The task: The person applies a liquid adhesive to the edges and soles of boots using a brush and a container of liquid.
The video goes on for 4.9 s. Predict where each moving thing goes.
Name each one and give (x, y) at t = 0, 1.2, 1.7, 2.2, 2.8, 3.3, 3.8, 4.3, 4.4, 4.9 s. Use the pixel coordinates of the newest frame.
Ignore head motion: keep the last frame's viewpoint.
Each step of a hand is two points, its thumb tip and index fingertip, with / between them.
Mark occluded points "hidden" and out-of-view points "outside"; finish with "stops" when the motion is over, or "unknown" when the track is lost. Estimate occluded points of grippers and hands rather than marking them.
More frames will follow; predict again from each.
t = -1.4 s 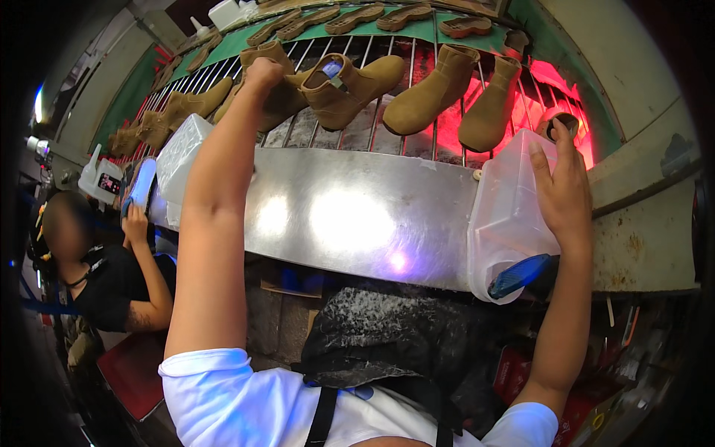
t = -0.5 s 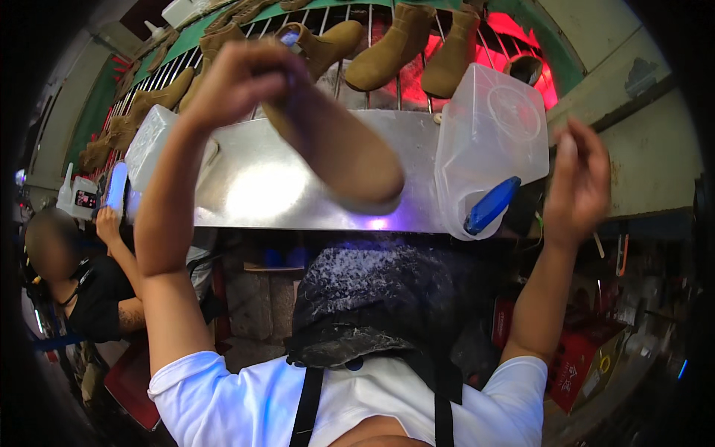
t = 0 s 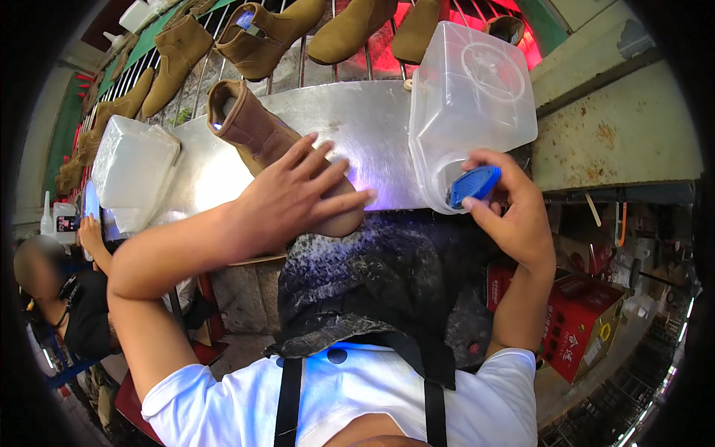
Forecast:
tan suede ankle boot: (279, 151) (255, 131) (288, 226) (291, 228) (290, 224) (290, 221) (293, 219) (296, 221) (297, 222) (308, 234)
blue-green glue brush: (473, 186) (484, 195) (415, 243) (359, 277) (370, 227) (387, 171) (371, 229) (379, 245) (380, 249) (395, 322)
left hand: (313, 208)/(376, 187) (308, 200)/(300, 134) (290, 243)/(261, 223) (305, 247)/(270, 243) (300, 253)/(262, 252) (297, 256)/(266, 254) (304, 256)/(278, 255) (305, 251)/(289, 255) (305, 252)/(291, 255) (307, 237)/(303, 233)
right hand: (471, 203)/(475, 160) (485, 197)/(483, 192) (442, 234)/(425, 224) (369, 289)/(358, 264) (369, 244)/(367, 223) (383, 186)/(385, 168) (365, 247)/(370, 226) (375, 265)/(376, 240) (378, 269)/(378, 247) (398, 326)/(396, 303)

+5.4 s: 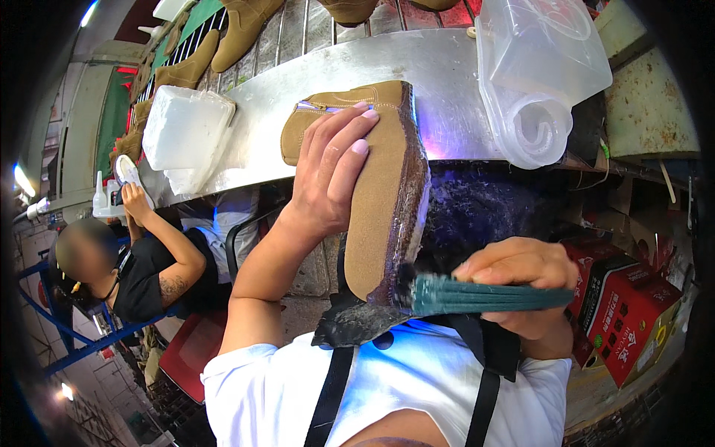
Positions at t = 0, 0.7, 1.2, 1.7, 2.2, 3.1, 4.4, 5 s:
tan suede ankle boot: (374, 173) (389, 178) (401, 164) (439, 124) (455, 75) (414, 49) (401, 55) (389, 57)
blue-green glue brush: (486, 296) (522, 251) (518, 323) (610, 260) (633, 177) (564, 6) (483, 130) (563, 149)
left hand: (381, 167)/(368, 139) (387, 168)/(389, 145) (401, 160)/(404, 108) (425, 148)/(440, 55) (426, 121)/(452, 28) (380, 133)/outside (414, 68)/outside (384, 142)/(359, 32)
right hand: (487, 297)/(496, 252) (521, 271)/(522, 234) (520, 330)/(533, 296) (607, 287)/(626, 241) (632, 220)/(638, 148) (599, 42)/outside (486, 146)/(471, 116) (563, 147)/(564, 138)

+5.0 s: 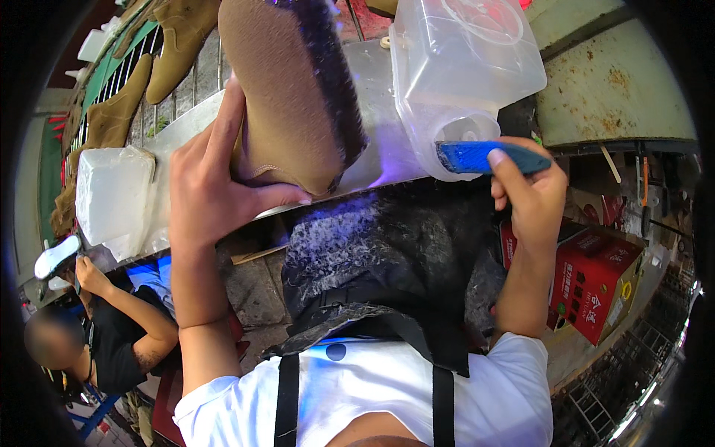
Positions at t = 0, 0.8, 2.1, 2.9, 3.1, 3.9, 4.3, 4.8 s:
tan suede ankle boot: (293, 101) (309, 200) (308, 218) (312, 225) (311, 222) (312, 198) (302, 208) (289, 272)
blue-green glue brush: (492, 158) (475, 175) (467, 252) (474, 273) (478, 301) (541, 298) (618, 278) (602, 331)
left hand: (301, 191)/(257, 79) (277, 218)/(287, 101) (294, 239)/(299, 109) (285, 208)/(308, 117) (281, 194)/(305, 114) (264, 138)/(316, 136) (267, 188)/(296, 188) (301, 274)/(327, 291)
right hand: (491, 157)/(493, 145) (515, 164)/(480, 157) (479, 285)/(479, 224) (493, 309)/(478, 254) (490, 340)/(483, 276) (532, 314)/(544, 288) (613, 301)/(593, 285) (608, 348)/(573, 345)

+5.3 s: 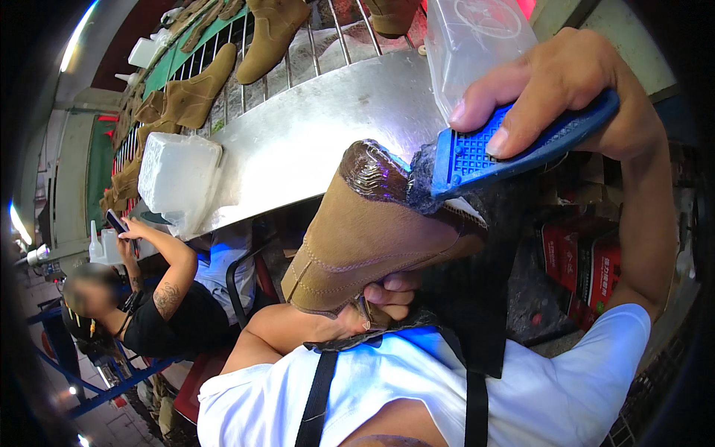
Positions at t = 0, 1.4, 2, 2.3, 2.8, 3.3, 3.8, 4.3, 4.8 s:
tan suede ankle boot: (369, 229) (340, 202) (297, 48) (327, 21) (337, 15) (368, 15) stops
blue-green glue brush: (512, 145) (473, 98) outside outside outside outside outside (532, 122) (503, 139)
left hand: (371, 237)/(409, 259) (326, 158)/(358, 142) (290, 28)/outside (322, 3)/outside (343, 10)/(371, 4) (339, 47)/(349, 28) (344, 85)/(347, 62) (345, 91)/(349, 64) (347, 95)/(355, 71)
right hand: (535, 153)/(512, 158) (482, 102)/(473, 103) outside outside outside outside outside (537, 134)/(537, 106) (503, 145)/(499, 129)

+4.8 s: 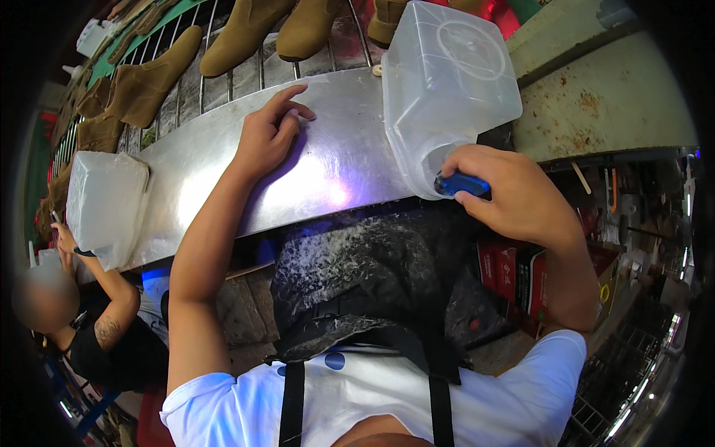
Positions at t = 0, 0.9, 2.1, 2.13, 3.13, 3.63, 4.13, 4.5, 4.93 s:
blue-green glue brush: (464, 186) (464, 187) (485, 194) (485, 195) (472, 175) (468, 172) (466, 170) (471, 176) (407, 237)
tan suede ankle boot: (98, 117) (98, 117) (112, 112) (113, 111) (279, 167) (272, 152) (227, 106) (214, 127) (270, 243)
left hand: (291, 116)/(303, 88) (293, 115)/(307, 90) (98, 89)/(92, 101) (99, 86)/(92, 98) (228, 136)/(231, 87) (300, 181)/(361, 152) (262, 167)/(232, 81) (269, 185)/(255, 120) (263, 279)/(257, 248)
right hand: (463, 193)/(460, 175) (452, 186)/(462, 174) (493, 215)/(500, 180) (493, 216)/(501, 181) (462, 170)/(467, 161) (463, 182)/(462, 167) (466, 179)/(461, 162) (484, 167)/(478, 163) (428, 232)/(405, 215)

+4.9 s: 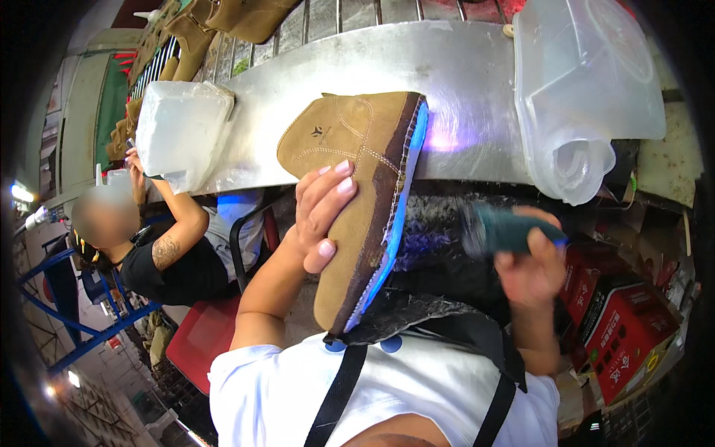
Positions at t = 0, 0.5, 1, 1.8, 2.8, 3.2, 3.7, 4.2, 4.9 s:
blue-green glue brush: (514, 232) (444, 285) (459, 249) (490, 154) (475, 224) (481, 240) (514, 210) (521, 196) (508, 303)
tan suede ankle boot: (360, 196) (362, 190) (361, 186) (359, 184) (368, 182) (365, 188) (377, 210) (380, 209) (384, 214)
left hand: (342, 238)/(342, 204) (372, 243)/(339, 248) (369, 246)/(339, 253) (363, 251)/(338, 264) (362, 251)/(358, 263) (359, 244)/(359, 248) (374, 210)/(375, 196) (380, 222)/(377, 212) (390, 217)/(395, 215)
right hand: (538, 235)/(518, 205) (449, 300)/(442, 267) (451, 255)/(461, 224) (480, 167)/(487, 140) (468, 238)/(474, 202) (473, 259)/(477, 227) (526, 220)/(510, 203) (528, 204)/(514, 195) (504, 330)/(510, 284)

